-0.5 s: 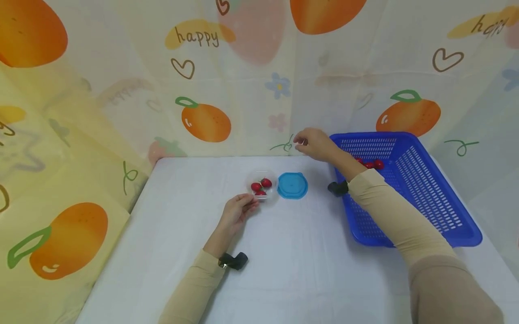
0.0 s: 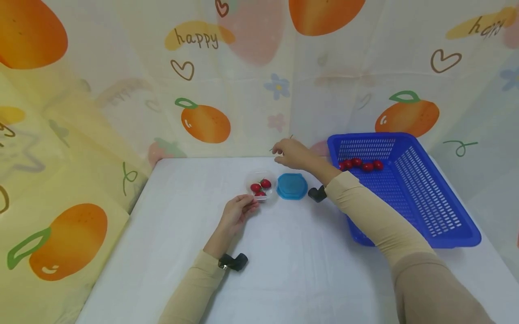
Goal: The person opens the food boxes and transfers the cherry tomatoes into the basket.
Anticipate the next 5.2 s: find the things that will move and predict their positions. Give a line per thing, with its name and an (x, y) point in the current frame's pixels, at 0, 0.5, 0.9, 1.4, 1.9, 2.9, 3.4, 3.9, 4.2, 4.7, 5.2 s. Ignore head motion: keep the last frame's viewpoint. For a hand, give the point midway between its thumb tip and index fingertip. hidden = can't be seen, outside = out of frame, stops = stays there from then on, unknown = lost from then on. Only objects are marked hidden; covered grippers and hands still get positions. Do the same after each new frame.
red cherry tomato: (265, 184) (265, 184) (265, 184) hidden hidden hidden (265, 171) (274, 163) (283, 157) (303, 151) (325, 150)
right hand: (269, 157) (258, 170) (255, 175) (256, 185) (256, 187) (256, 185) (260, 175) (267, 166) (275, 160) (295, 154) (318, 151)

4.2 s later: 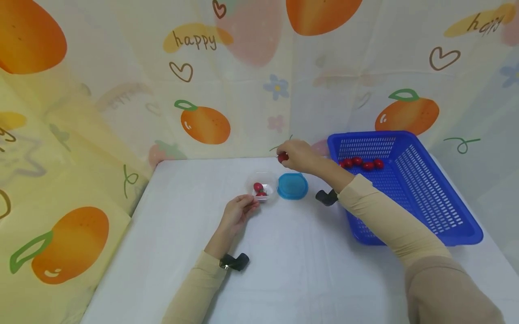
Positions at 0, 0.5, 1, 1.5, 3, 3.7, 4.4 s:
red cherry tomato: (283, 157) (303, 151) (325, 149) (343, 152) (343, 169) (344, 172) (345, 175)
right hand: (275, 160) (295, 154) (317, 151) (335, 152) (335, 174) (336, 171) (338, 154)

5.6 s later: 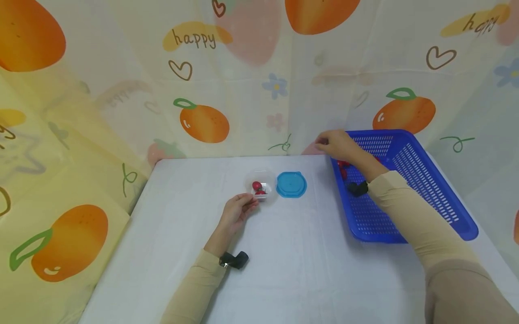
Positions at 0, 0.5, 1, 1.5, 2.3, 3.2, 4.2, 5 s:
red cherry tomato: (256, 185) (256, 185) (256, 185) (256, 185) (256, 185) (255, 185) (255, 178) (272, 158)
right hand: (310, 146) (291, 149) (274, 156) (264, 163) (254, 174) (251, 184) (250, 179) (266, 160)

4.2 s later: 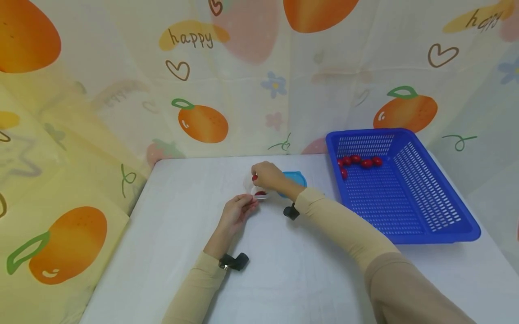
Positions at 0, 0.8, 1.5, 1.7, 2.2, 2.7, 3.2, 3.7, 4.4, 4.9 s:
red cherry tomato: (255, 178) (272, 158) (298, 146) (309, 144) (334, 142) (345, 142) (352, 152) (357, 158) (351, 165) (351, 168)
right hand: (250, 179) (265, 160) (291, 149) (301, 146) (327, 144) (339, 144) (346, 153) (348, 163) (343, 171) (343, 167)

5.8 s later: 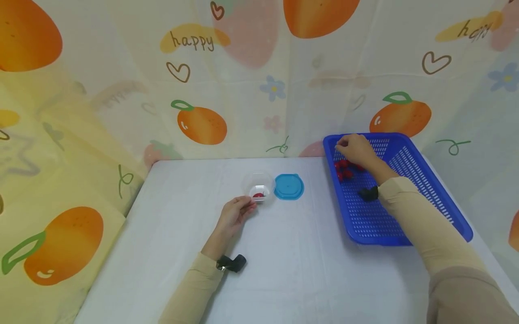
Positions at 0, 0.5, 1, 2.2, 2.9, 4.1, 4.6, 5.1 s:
right hand: (332, 147) (314, 141) (295, 146) (258, 171) (249, 182) (251, 196) (251, 196) (251, 188)

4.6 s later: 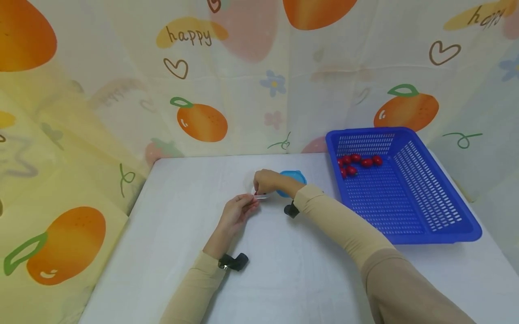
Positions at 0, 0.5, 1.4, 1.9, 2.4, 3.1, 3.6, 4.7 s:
red cherry tomato: (259, 193) (258, 185) (278, 167) (297, 155) (322, 148) (343, 148) (359, 154) (360, 167)
right hand: (252, 194) (252, 186) (272, 169) (292, 157) (317, 149) (338, 149) (352, 154) (353, 169)

